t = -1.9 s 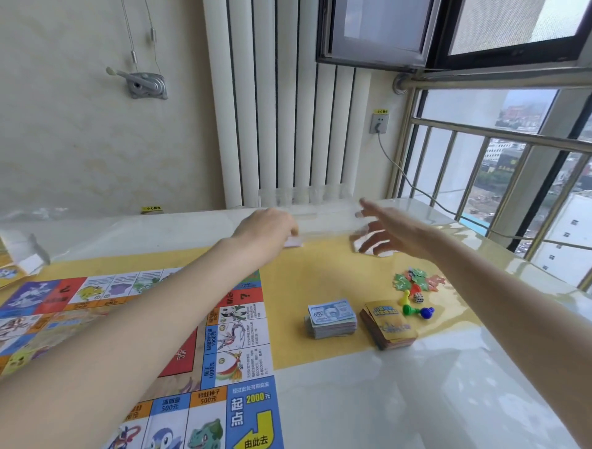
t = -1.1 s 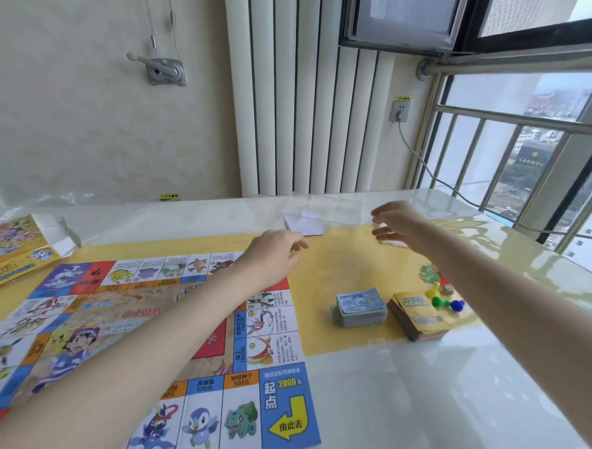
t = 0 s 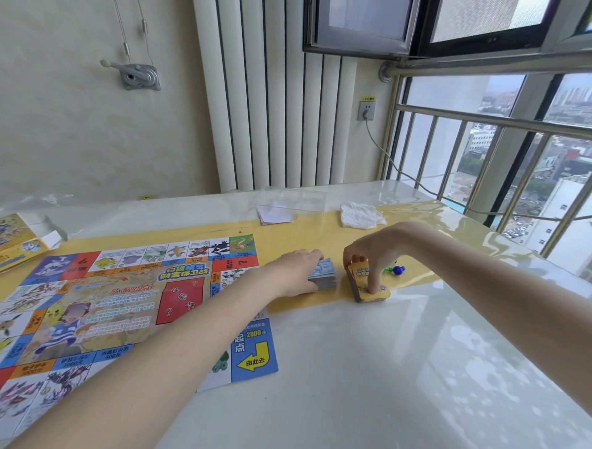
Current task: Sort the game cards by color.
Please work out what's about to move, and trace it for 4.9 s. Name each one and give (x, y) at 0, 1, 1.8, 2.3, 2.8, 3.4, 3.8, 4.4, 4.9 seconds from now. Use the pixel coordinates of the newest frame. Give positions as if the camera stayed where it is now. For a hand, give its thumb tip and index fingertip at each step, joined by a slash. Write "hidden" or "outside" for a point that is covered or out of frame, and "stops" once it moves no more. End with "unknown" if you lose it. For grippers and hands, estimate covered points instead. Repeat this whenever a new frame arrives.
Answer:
stack of play money: (320, 273) (316, 262) hidden hidden (307, 268) stops
deck of mixed-color cards: (368, 280) (370, 276) (287, 261) (269, 266) (256, 275) (268, 277) (261, 284) stops
yellow card: hidden hidden (305, 262) (309, 268) (306, 299) (312, 311) hidden hidden hidden
yellow card: hidden hidden hidden (266, 292) (255, 297) (297, 301) (304, 321) (302, 335) (302, 335)
bunch of red cards: hidden hidden hidden hidden hidden (279, 279) (276, 285) (302, 283) (304, 281)
left hand: (320, 284)/(321, 257) (323, 253)/(317, 227) (302, 254)/(306, 260) (281, 273)/(282, 264) (269, 283)/(257, 274) (275, 283)/(274, 273) (274, 295)/(268, 284) (280, 294)/(273, 281) (282, 290)/(268, 278)
right hand: (369, 293)/(345, 266) (366, 284)/(344, 271) (305, 262)/(317, 268) (309, 261)/(324, 268) (303, 297)/(314, 288) (310, 282)/(321, 285) (310, 296)/(326, 287) (304, 284)/(307, 283) (308, 281)/(305, 265)

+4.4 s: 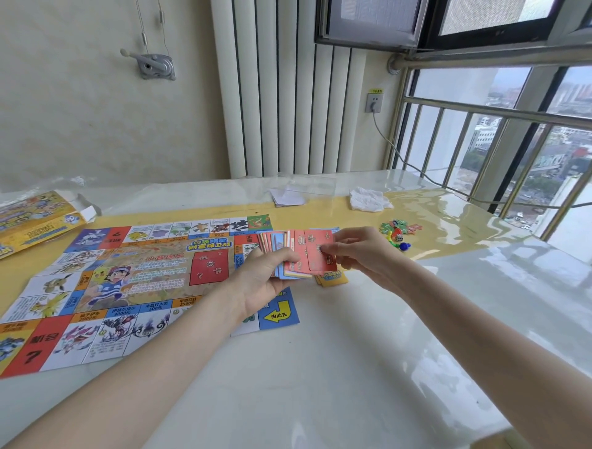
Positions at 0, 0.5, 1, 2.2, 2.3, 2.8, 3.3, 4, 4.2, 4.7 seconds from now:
deck of mixed-color cards: (285, 254) (282, 251) (282, 249) (285, 234) (284, 234) (285, 245) (280, 247) (281, 223) (289, 225) (293, 260)
bunch of red cards: (319, 250) (322, 248) (331, 253) (315, 225) (316, 222) (335, 227) (328, 208) (314, 229) (324, 232) (378, 259)
left hand: (300, 259)/(294, 248) (302, 256)/(290, 246) (303, 252)/(295, 245) (307, 234)/(302, 232) (305, 231)/(300, 227) (305, 247)/(298, 243) (287, 229)/(294, 241) (309, 221)/(305, 226) (318, 219)/(313, 226) (301, 258)/(300, 253)
right hand: (321, 251)/(324, 252) (325, 248)/(321, 236) (325, 246)/(325, 234) (307, 222)/(310, 229) (301, 220)/(309, 230) (333, 229)/(330, 213) (340, 206)/(329, 201) (317, 230)/(306, 225) (330, 229)/(322, 224) (388, 255)/(377, 256)

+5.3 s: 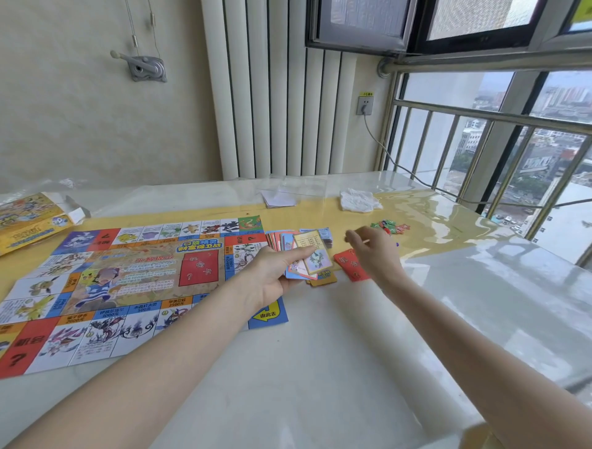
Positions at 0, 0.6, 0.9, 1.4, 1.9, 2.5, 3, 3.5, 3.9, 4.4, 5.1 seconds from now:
deck of mixed-color cards: (296, 255) (278, 243) (270, 246) (270, 243) (278, 247) (283, 250) (277, 248) (276, 241) (268, 240) (278, 245) (289, 257)
yellow card: (312, 252) (335, 241) (321, 271) stops
red card: hidden (291, 243) (283, 244) (298, 235) (353, 242) (353, 268) stops
blue card: hidden hidden hidden (276, 243) (287, 249) (308, 242) (320, 214) (315, 247) (314, 237) (329, 253) (401, 276)
bunch of red cards: hidden hidden hidden hidden hidden hidden (289, 248) (295, 238) (281, 239) (291, 244) (303, 258)
left hand: (314, 256)/(309, 250) (288, 247)/(283, 239) (278, 249)/(273, 241) (294, 244)/(292, 237) (293, 249)/(298, 239) (306, 242)/(306, 241) (288, 250)/(281, 237) (291, 237)/(287, 228) (282, 240)/(276, 233) (291, 247)/(286, 238) (305, 258)/(299, 250)
right hand: (345, 232)/(345, 243) (334, 238)/(341, 241) (315, 256)/(321, 246) (302, 234)/(307, 247) (356, 237)/(365, 240) (311, 235)/(320, 249) (327, 219)/(319, 222) (308, 218)/(301, 237) (320, 235)/(317, 215) (320, 245)/(324, 237) (391, 272)/(397, 267)

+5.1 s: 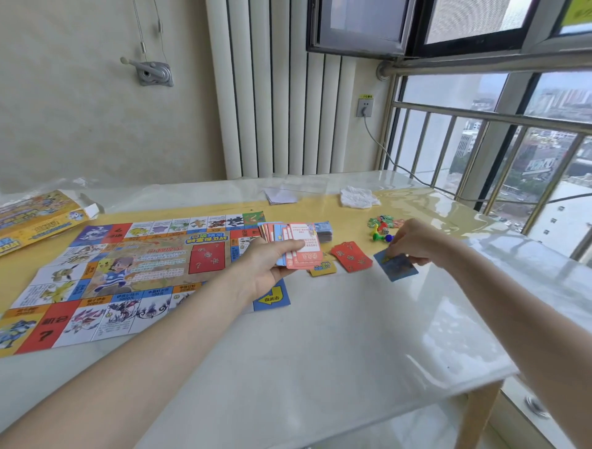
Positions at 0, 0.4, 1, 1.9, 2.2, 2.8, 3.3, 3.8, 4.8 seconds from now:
deck of mixed-color cards: (291, 245) (316, 236) (307, 229) (294, 235) (286, 230) (286, 231) (289, 226) (292, 236) (304, 225)
blue card: (396, 264) (392, 255) hidden hidden hidden hidden (382, 243) stops
bunch of red cards: (304, 245) (330, 234) (320, 227) (314, 230) (313, 228) (317, 218) (357, 240) (357, 250) (357, 250)
bunch of blue cards: hidden hidden hidden hidden hidden (295, 223) (305, 218) (314, 229) (334, 220)
left hand: (306, 246)/(301, 239) (328, 238)/(325, 231) (319, 231)/(316, 224) (312, 233)/(308, 227) (304, 236)/(305, 226) (303, 231)/(301, 228) (303, 226)/(295, 221) (312, 235)/(307, 232) (321, 214)/(323, 220)
right hand: (387, 261)/(393, 257) (384, 250)/(384, 241) (336, 250)/(341, 236) (317, 222)/(324, 235) (312, 230)/(319, 235) (330, 216)/(321, 212) (364, 236)/(360, 225) (328, 228)/(330, 236) (339, 222)/(340, 229)

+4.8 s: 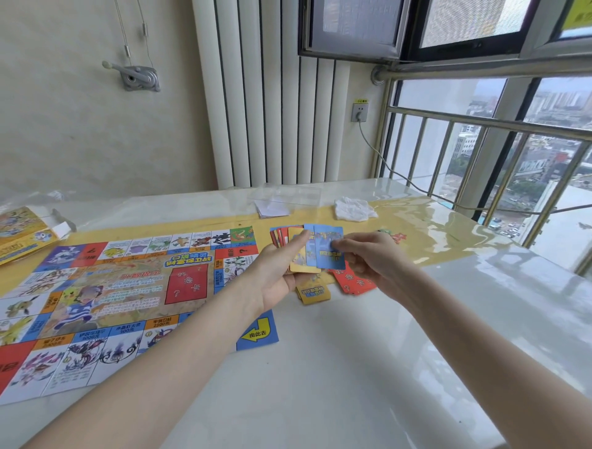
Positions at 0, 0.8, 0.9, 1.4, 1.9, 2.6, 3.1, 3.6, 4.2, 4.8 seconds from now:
deck of mixed-color cards: (293, 248) (291, 251) (290, 251) (296, 255) (295, 255) (295, 256) (273, 248) (265, 271) (279, 260) (303, 258)
bunch of blue cards: (326, 247) (326, 242) (327, 241) (392, 255) (385, 272) (382, 274) (382, 274) (382, 274) hidden hidden
yellow card: (302, 254) (298, 256) (298, 256) (301, 257) (301, 258) (304, 257) (330, 231) (309, 284) (313, 291) (313, 291)
blue card: hidden hidden hidden hidden hidden hidden (281, 247) (270, 272) (311, 242) (388, 271)
bunch of red cards: hidden hidden hidden hidden hidden hidden hidden hidden (296, 258) (323, 253)
left hand: (312, 235)/(314, 241) (316, 250)/(303, 246) (316, 251)/(306, 247) (317, 254)/(320, 254) (316, 256)/(320, 256) (312, 242)/(321, 253) (283, 250)/(286, 244) (272, 272)/(271, 264) (287, 260)/(291, 254) (315, 262)/(318, 255)
right hand: (332, 245)/(334, 252) (338, 242)/(335, 236) (336, 242)/(335, 228) (398, 256)/(397, 257) (380, 273)/(394, 270) (314, 256)/(320, 257) (337, 238)/(337, 233) (315, 284)/(315, 264) (320, 246)/(323, 245) (396, 266)/(396, 259)

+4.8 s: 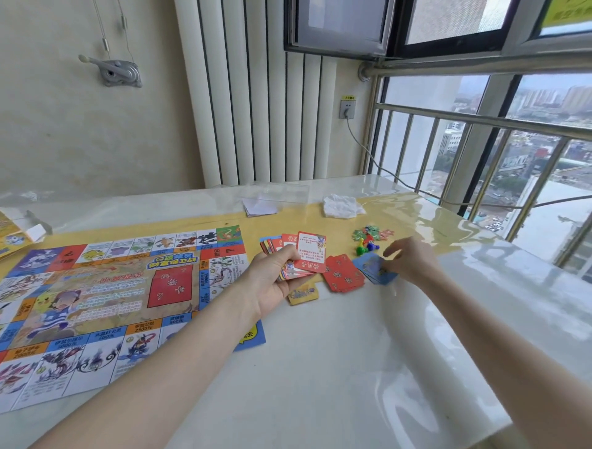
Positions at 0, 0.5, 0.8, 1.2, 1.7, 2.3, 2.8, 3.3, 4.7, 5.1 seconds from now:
deck of mixed-color cards: (290, 256) (295, 252) (283, 250) (282, 250) (287, 244) (280, 247) (277, 242) (282, 244) (306, 261) (287, 253)
bunch of red cards: (311, 252) (332, 240) (335, 231) (339, 227) (314, 239) (315, 237) (303, 237) (316, 238) (338, 277) (336, 277)
left hand: (303, 261)/(305, 254) (309, 256)/(316, 248) (304, 248)/(303, 243) (304, 249)/(301, 243) (307, 238)/(313, 238) (298, 236)/(301, 238) (295, 229)/(301, 230) (301, 238)/(301, 234) (324, 266)/(328, 264) (303, 254)/(311, 253)
right hand: (384, 262)/(384, 256) (327, 242)/(342, 251) (340, 226)/(337, 238) (328, 233)/(324, 231) (312, 235)/(313, 232) (316, 233)/(313, 235) (296, 237)/(293, 233) (323, 234)/(319, 218) (349, 268)/(333, 258) (313, 273)/(311, 259)

